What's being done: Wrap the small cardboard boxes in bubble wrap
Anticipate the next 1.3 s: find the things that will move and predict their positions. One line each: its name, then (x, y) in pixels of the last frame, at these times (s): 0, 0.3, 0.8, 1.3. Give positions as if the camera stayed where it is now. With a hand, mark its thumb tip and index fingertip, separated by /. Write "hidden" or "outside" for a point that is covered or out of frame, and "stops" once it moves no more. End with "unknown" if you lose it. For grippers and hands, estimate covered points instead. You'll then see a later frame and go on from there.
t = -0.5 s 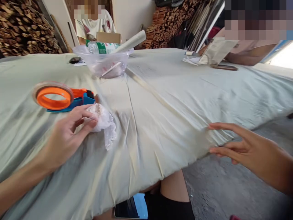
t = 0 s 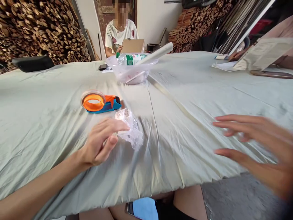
bubble wrap sheet: (130, 127) (123, 125) (122, 119) (132, 125)
left hand: (115, 137)/(129, 131) (123, 140)/(126, 139) (116, 121)/(118, 111) (107, 121)/(119, 113)
right hand: (201, 139)/(200, 125) (139, 137)/(134, 141) (134, 138)/(124, 131) (136, 117)/(131, 107)

